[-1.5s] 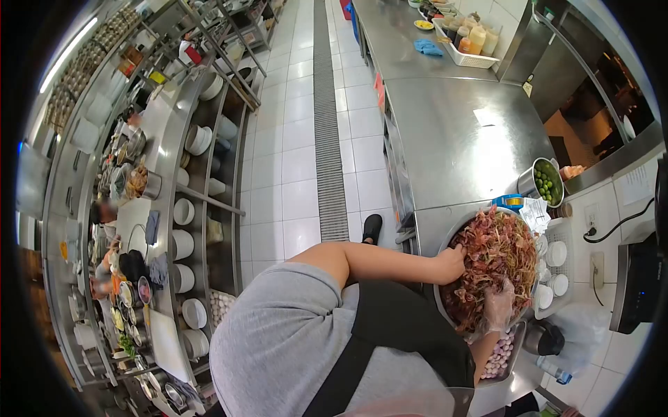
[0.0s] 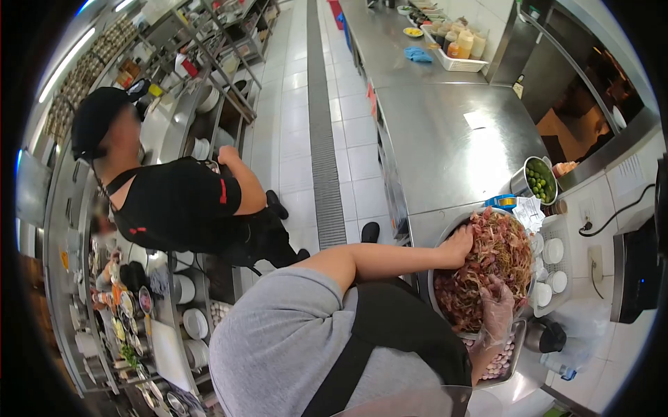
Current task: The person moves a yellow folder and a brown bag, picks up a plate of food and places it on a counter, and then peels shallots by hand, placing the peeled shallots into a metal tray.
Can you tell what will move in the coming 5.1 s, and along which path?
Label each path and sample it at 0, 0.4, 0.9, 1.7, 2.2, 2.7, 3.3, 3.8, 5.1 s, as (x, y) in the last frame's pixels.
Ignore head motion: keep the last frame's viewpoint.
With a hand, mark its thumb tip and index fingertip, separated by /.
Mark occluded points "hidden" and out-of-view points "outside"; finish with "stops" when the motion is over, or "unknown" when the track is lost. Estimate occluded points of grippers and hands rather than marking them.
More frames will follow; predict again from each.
left hand: (457, 251)/(468, 223) (458, 259)/(471, 242) (460, 261)/(467, 248) (457, 274)/(473, 263) (450, 269)/(472, 259) (486, 258)/(488, 253) (500, 238)/(494, 232) (456, 200)/(460, 195) (499, 294)/(502, 294)
right hand: (482, 289)/(492, 276) (485, 291)/(495, 279) (483, 290)/(491, 277) (489, 284)/(501, 271) (493, 296)/(495, 287) (522, 293)/(523, 289) (477, 283)/(481, 278) (480, 294)/(500, 282) (448, 292)/(454, 287)

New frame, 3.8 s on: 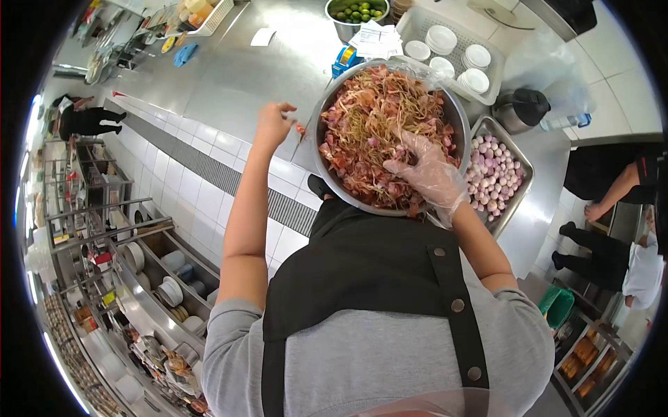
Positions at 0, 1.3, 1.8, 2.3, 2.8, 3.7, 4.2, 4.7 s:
left hand: (298, 112)/(297, 105) (431, 126)/(435, 123) (411, 121)/(423, 124) (441, 177)/(442, 161) (361, 142)/(370, 135) (350, 163)/(360, 154) (402, 159)/(403, 131) (421, 140)/(428, 124)
right hand: (392, 161)/(402, 127) (372, 185)/(376, 174) (380, 191)/(380, 180) (475, 214)/(483, 206) (511, 216)/(524, 208) (409, 152)/(409, 149) (432, 131)/(435, 134) (432, 133)/(434, 128)

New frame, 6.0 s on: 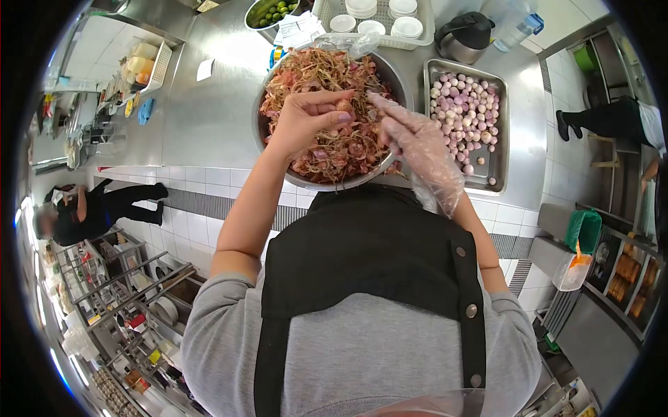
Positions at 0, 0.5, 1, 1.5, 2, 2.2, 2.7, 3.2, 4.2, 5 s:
small paring knife: (382, 117) (350, 119) (356, 122) (357, 115) (368, 117) (350, 114) (354, 113) (353, 111) (360, 117) (355, 121)
left hand: (344, 113)/(351, 95) (336, 119)/(332, 108) (338, 120)/(336, 112) (340, 115)/(339, 101) (338, 120)/(336, 98) (339, 118)/(335, 95) (341, 112)/(337, 103) (339, 109)/(338, 95) (342, 113)/(339, 98) (347, 119)/(345, 107)
right hand: (385, 121)/(373, 98) (348, 128)/(339, 103) (361, 128)/(347, 108) (363, 118)/(350, 99) (371, 120)/(361, 105) (359, 122)/(352, 93) (357, 120)/(344, 100) (356, 118)/(343, 99) (363, 115)/(347, 101) (360, 131)/(350, 107)

